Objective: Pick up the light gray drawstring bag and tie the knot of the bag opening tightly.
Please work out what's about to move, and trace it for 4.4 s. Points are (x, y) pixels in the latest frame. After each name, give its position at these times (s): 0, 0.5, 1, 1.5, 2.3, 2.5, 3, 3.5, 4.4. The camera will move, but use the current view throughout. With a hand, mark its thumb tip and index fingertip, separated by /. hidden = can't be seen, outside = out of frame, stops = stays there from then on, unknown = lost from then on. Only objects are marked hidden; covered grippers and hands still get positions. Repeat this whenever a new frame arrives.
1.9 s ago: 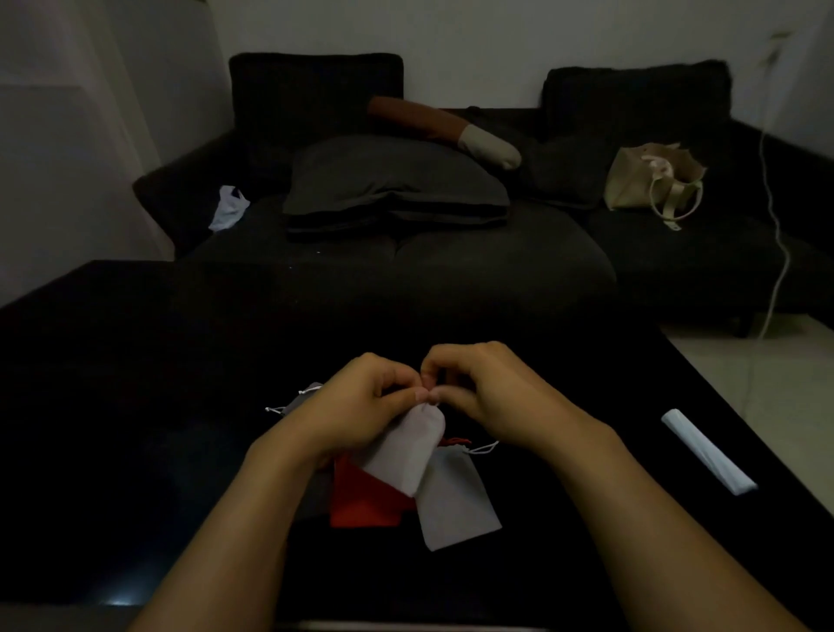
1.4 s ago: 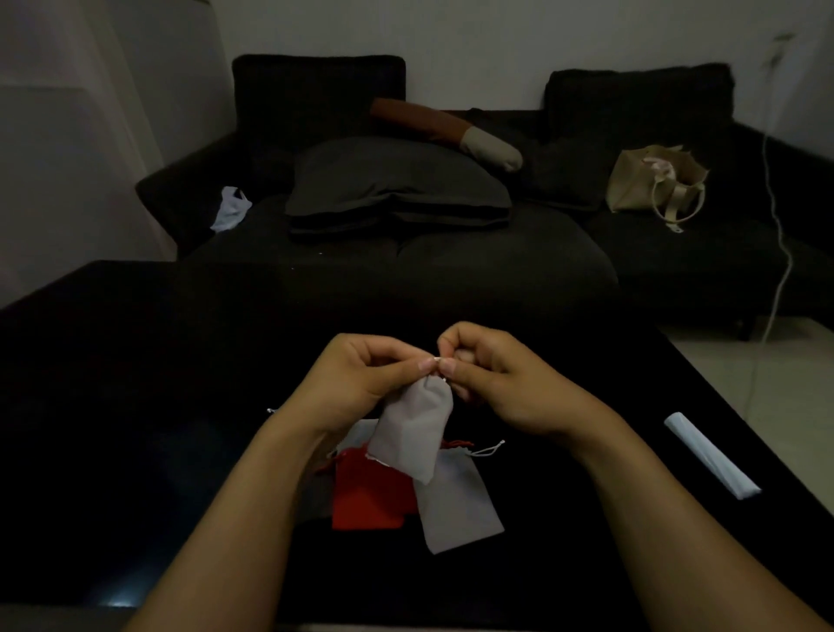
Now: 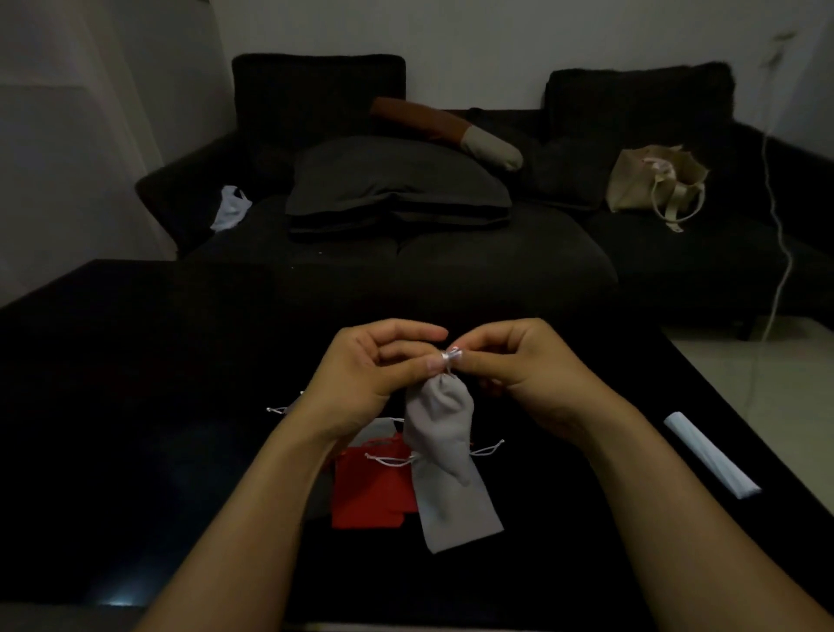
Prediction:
light gray drawstring bag: (440, 422) (437, 402) (433, 399) (437, 400) (428, 406) (430, 409) (449, 419) (458, 423) (433, 394)
left hand: (440, 363)/(445, 333) (439, 341)/(443, 324) (440, 338)/(442, 323) (439, 338)/(444, 322) (432, 342)/(438, 325) (435, 345)/(438, 329) (447, 367)/(460, 354) (456, 365)/(466, 355) (422, 345)/(425, 352)
right hand: (449, 361)/(444, 360) (451, 347)/(440, 348) (447, 350)/(434, 352) (454, 340)/(430, 354) (449, 345)/(429, 355) (452, 338)/(430, 357) (455, 360)/(456, 366) (458, 360)/(465, 369) (466, 346)/(458, 354)

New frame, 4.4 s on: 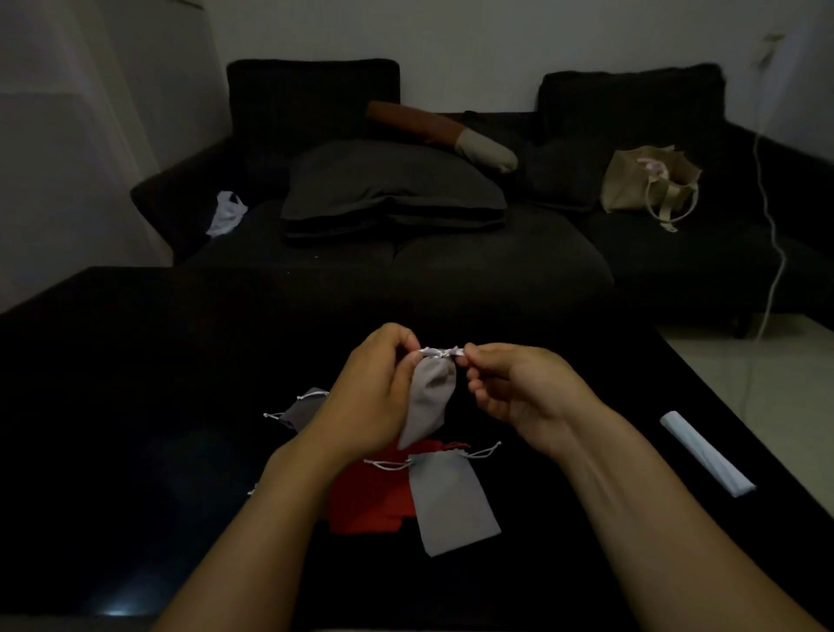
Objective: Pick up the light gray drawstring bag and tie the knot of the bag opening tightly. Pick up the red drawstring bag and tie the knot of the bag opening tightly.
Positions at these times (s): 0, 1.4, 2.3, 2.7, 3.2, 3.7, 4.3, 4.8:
light gray drawstring bag: (427, 397) (564, 478) stops
red drawstring bag: (390, 480) (390, 480) (373, 384) (402, 399) (429, 399) (432, 325) (416, 369) (447, 399)
left hand: (417, 349)/(420, 356) (414, 485)/(418, 415) (369, 384)/(341, 353) (356, 342)/(365, 347) (373, 359)/(372, 383) (346, 291)/(359, 327) (404, 314)/(411, 300) (421, 326)/(442, 342)
right hand: (461, 348)/(452, 357) (485, 443)/(487, 405) (398, 353)/(398, 352) (415, 352)/(410, 343) (473, 359)/(472, 370) (509, 298)/(520, 330) (469, 301)/(461, 319) (458, 321)/(442, 311)

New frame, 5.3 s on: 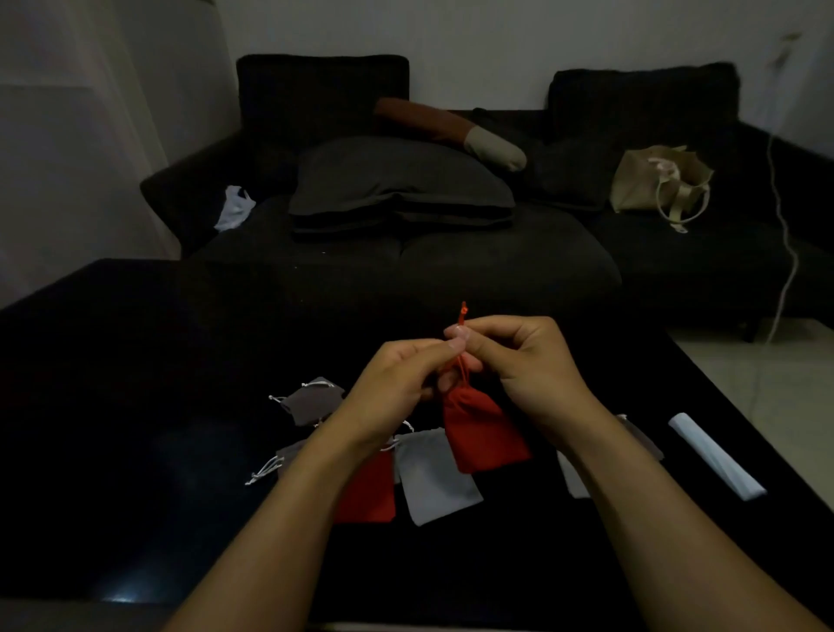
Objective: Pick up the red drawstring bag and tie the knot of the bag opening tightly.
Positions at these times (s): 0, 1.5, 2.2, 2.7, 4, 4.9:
red drawstring bag: (482, 430) (444, 438) (425, 429) (482, 405) (443, 403) (445, 370)
left hand: (461, 334)/(486, 365) (428, 400)/(431, 378) (434, 360)/(441, 342) (432, 365)/(434, 346) (429, 346)/(432, 331) (384, 296)/(408, 311)
right hand: (461, 332)/(449, 331) (451, 388)/(449, 395) (433, 381)/(431, 383) (459, 350)/(456, 350) (456, 336)/(441, 330) (487, 291)/(467, 304)

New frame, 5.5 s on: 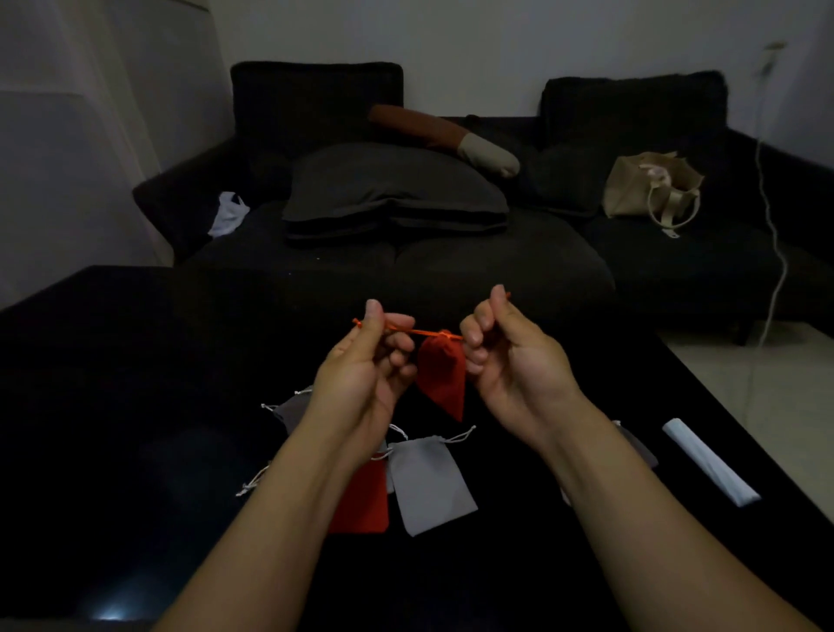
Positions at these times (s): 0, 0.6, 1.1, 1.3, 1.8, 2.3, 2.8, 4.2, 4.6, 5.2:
red drawstring bag: (443, 374) (415, 410) (423, 417) (425, 424) (415, 424) (413, 429) (413, 449) (400, 439) (435, 435) (439, 418)
left hand: (376, 300)/(408, 320) (388, 314)/(392, 353) (424, 383)/(433, 371) (424, 377)/(432, 383) (423, 346)/(437, 365) (412, 362)/(429, 366) (425, 381)/(434, 401) (426, 389)/(431, 362) (437, 386)/(442, 349) (435, 360)/(440, 347)
right hand: (493, 285)/(486, 322) (425, 376)/(441, 386) (433, 385)/(432, 386) (430, 392)/(438, 398) (439, 383)/(436, 389) (438, 382)/(434, 388) (430, 395)/(425, 387) (429, 380)/(418, 371) (451, 371)/(447, 365) (446, 367)/(435, 360)

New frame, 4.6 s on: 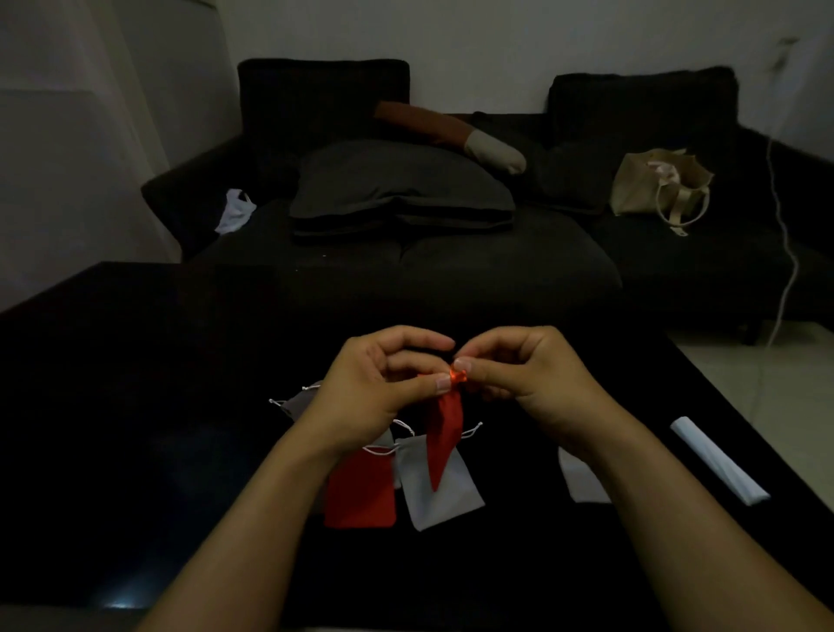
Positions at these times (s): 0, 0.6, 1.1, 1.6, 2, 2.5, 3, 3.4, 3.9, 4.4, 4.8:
red drawstring bag: (443, 430) (447, 413) (440, 415) (447, 416) (448, 420) (453, 430) (457, 430) (443, 407) (503, 407) (544, 475) (554, 478)
left hand: (445, 382)/(450, 345) (444, 356)/(448, 344) (443, 351)/(446, 338) (438, 354)/(436, 334) (444, 358)/(443, 344) (457, 374)/(464, 357) (453, 372)/(457, 370) (436, 352)/(439, 357) (468, 356)/(471, 362) (464, 453)/(448, 419) (381, 463)/(376, 392)
right hand: (459, 367)/(456, 361) (454, 363)/(443, 357) (449, 354)/(440, 357) (450, 351)/(426, 364) (445, 330)/(427, 371) (449, 362)/(449, 374) (452, 363)/(448, 371) (467, 344)/(479, 363) (488, 354)/(472, 364) (506, 451)/(526, 429) (436, 434)/(438, 389)

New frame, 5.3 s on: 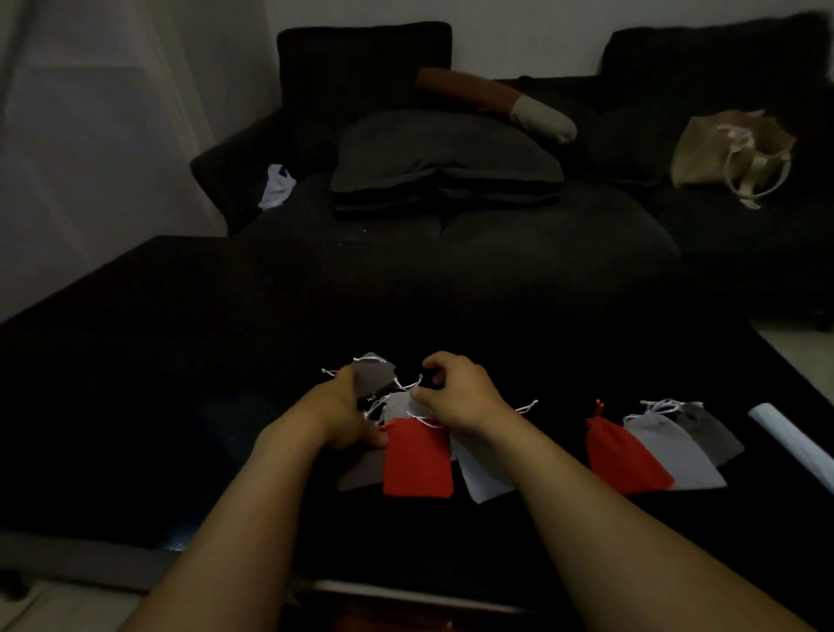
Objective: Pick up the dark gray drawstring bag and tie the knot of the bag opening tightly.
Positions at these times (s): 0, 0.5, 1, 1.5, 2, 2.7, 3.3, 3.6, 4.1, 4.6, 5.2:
dark gray drawstring bag: (371, 377) (367, 367) (397, 309) (423, 379) (507, 314) (586, 277) (605, 260) (590, 289) (559, 362) (614, 403) (589, 365)
left hand: (383, 445)/(361, 368) (389, 411)/(371, 358) (379, 330)/(376, 301) (397, 319)/(381, 333) (463, 284)/(492, 286) (462, 240)/(480, 278) (480, 244)/(506, 284) (523, 286)/(526, 252) (513, 278)/(539, 282) (563, 319)/(590, 344) (527, 305)/(551, 312)
right hand: (411, 390)/(421, 359) (390, 377)/(381, 369) (412, 331)/(417, 324) (439, 353)/(430, 351) (542, 300)/(523, 284) (603, 253)/(620, 291) (611, 240)/(626, 285) (595, 273)/(587, 289) (563, 293)/(550, 286) (560, 311)/(548, 307) (541, 321)/(551, 300)

